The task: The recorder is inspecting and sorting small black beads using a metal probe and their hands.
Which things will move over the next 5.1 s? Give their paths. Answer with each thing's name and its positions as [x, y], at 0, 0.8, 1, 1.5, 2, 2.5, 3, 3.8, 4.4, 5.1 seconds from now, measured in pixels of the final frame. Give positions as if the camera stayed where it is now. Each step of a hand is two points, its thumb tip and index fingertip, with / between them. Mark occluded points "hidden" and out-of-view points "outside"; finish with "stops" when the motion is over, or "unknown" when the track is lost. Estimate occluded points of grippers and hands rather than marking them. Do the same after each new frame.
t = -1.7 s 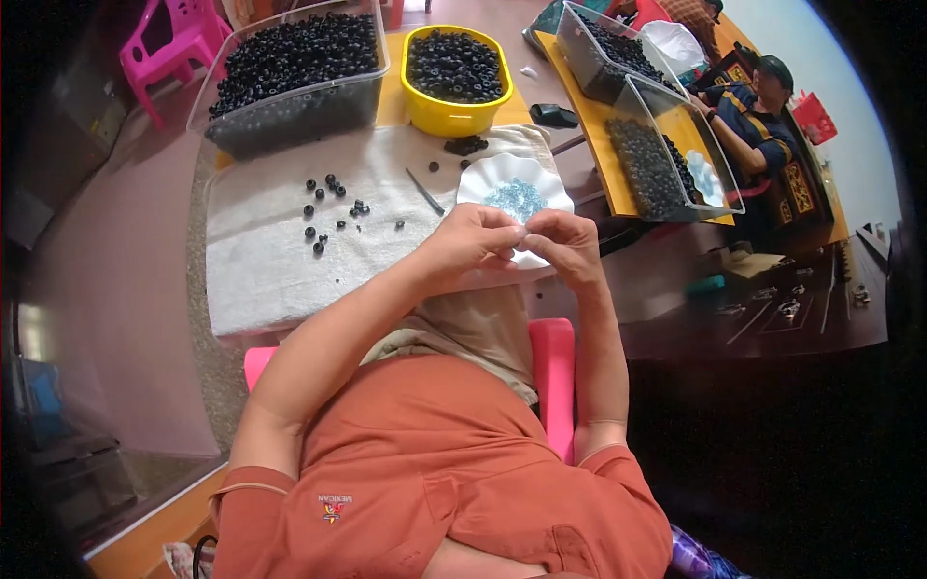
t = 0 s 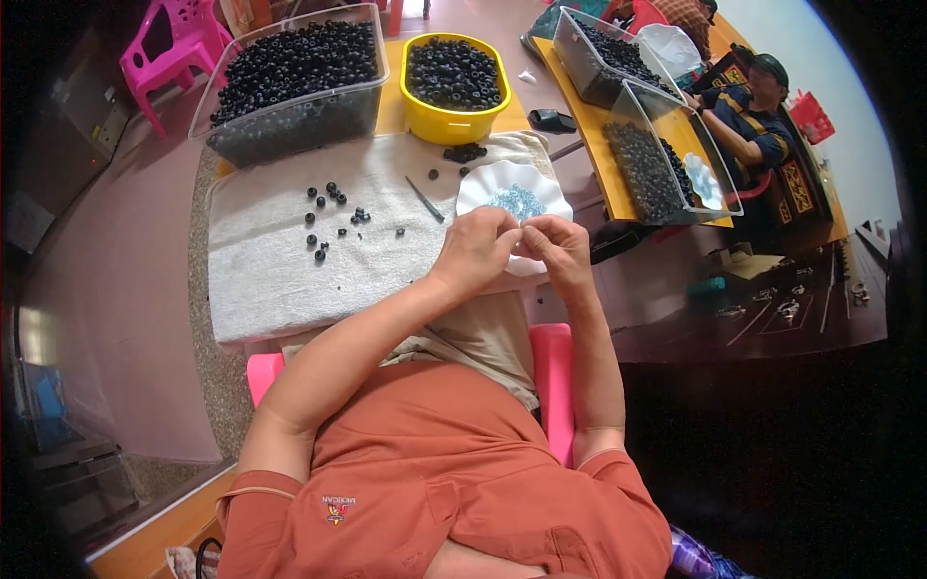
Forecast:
small black bead: [355, 220] [355, 220] [355, 220] [355, 220] [355, 220] [355, 220] [355, 220] [355, 220] [355, 220] [389, 235]
left hand: [517, 231]/[509, 233] [514, 229]/[509, 231] [521, 230]/[520, 234] [514, 234]/[520, 241] [492, 251]/[497, 253] [476, 277]/[478, 274] [460, 269]/[463, 269] [397, 270]/[403, 266] [387, 269]/[388, 266] [384, 269]/[385, 265]
right hand: [526, 229]/[519, 229] [525, 238]/[525, 224] [524, 239]/[522, 222] [525, 246]/[529, 232] [507, 259]/[506, 250] [490, 274]/[487, 271] [472, 285]/[465, 275] [416, 273]/[414, 267] [382, 216]/[381, 209] [402, 236]/[401, 229]

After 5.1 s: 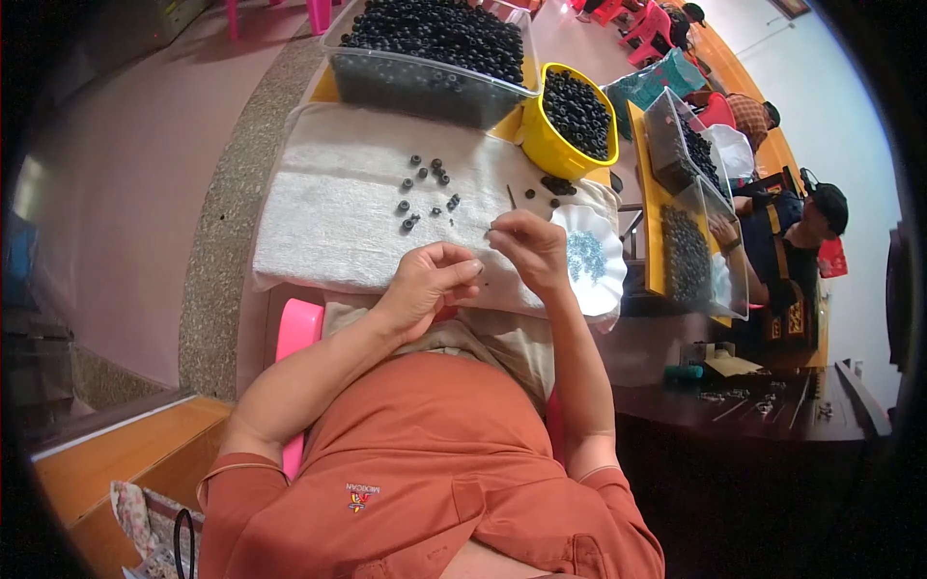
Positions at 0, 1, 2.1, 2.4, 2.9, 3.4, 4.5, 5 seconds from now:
small black bead: [488, 234] [485, 268] [474, 255] [474, 253] [478, 261] [473, 251] [476, 251] [490, 238]
right hand: [492, 238]/[495, 232] [492, 272]/[490, 267] [479, 265]/[478, 252] [475, 269]/[477, 243] [485, 266]/[478, 259] [469, 266]/[477, 241] [472, 264]/[486, 242] [494, 247]/[500, 232]

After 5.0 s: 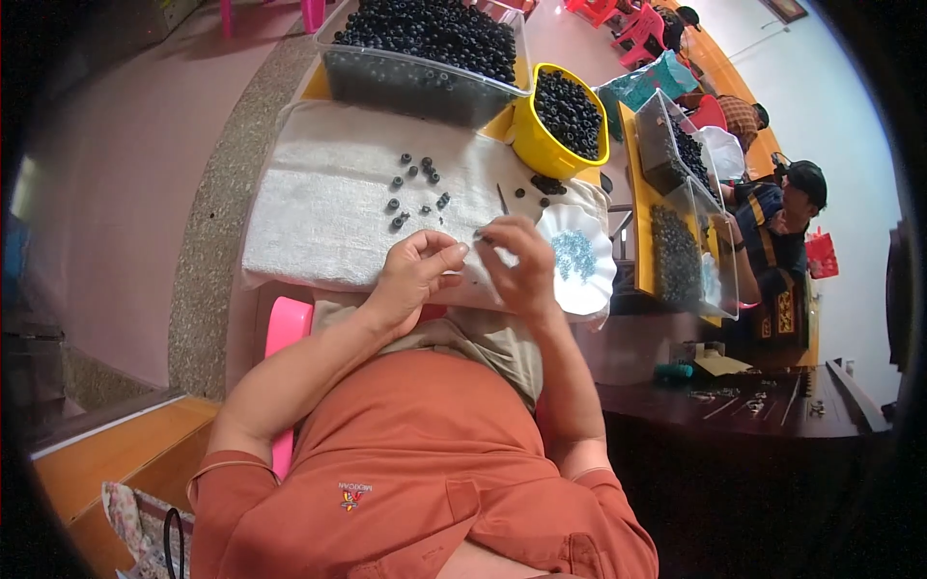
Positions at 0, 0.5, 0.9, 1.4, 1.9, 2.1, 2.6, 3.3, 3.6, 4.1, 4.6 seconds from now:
round black bead: [397, 223] [397, 223] [397, 223] [397, 223] [397, 223] [397, 223] [397, 223] [397, 223] [403, 222] [452, 244] [459, 253]
left hand: [457, 249]/[454, 248] [459, 252]/[456, 251] [460, 260]/[457, 255] [464, 268]/[460, 261] [463, 264]/[460, 261] [458, 259]/[455, 258] [459, 261]/[455, 259] [472, 279]/[467, 276] [481, 290]/[474, 288] [451, 252]/[445, 247] [454, 259]/[452, 253]
right hand: [483, 245]/[488, 231] [570, 151]/[577, 131] [525, 200]/[524, 185] [456, 215]/[446, 197] [463, 214]/[458, 206] [470, 224]/[468, 216] [465, 214]/[465, 205] [418, 222]/[409, 209] [410, 232]/[407, 221] [461, 259]/[455, 239] [465, 275]/[464, 249]

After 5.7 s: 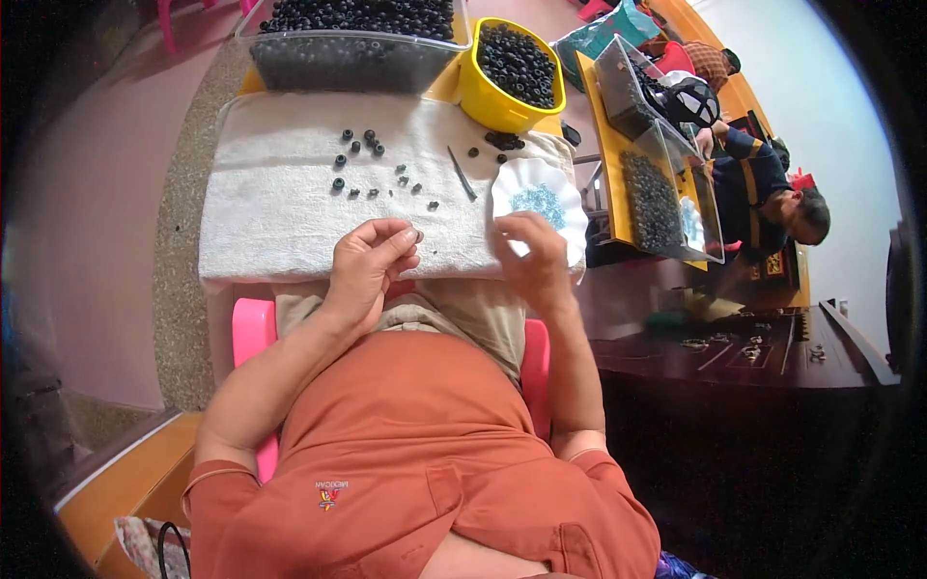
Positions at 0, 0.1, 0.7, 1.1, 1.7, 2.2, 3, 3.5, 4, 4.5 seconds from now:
right hand: [499, 239]/[500, 224] [527, 236]/[528, 223] [534, 233]/[537, 225] [535, 235]/[536, 225] [545, 231]/[542, 215] [544, 230]/[542, 227] [539, 231]/[543, 231] [541, 228]/[541, 221] [539, 231]/[535, 227] [536, 220]/[533, 212]

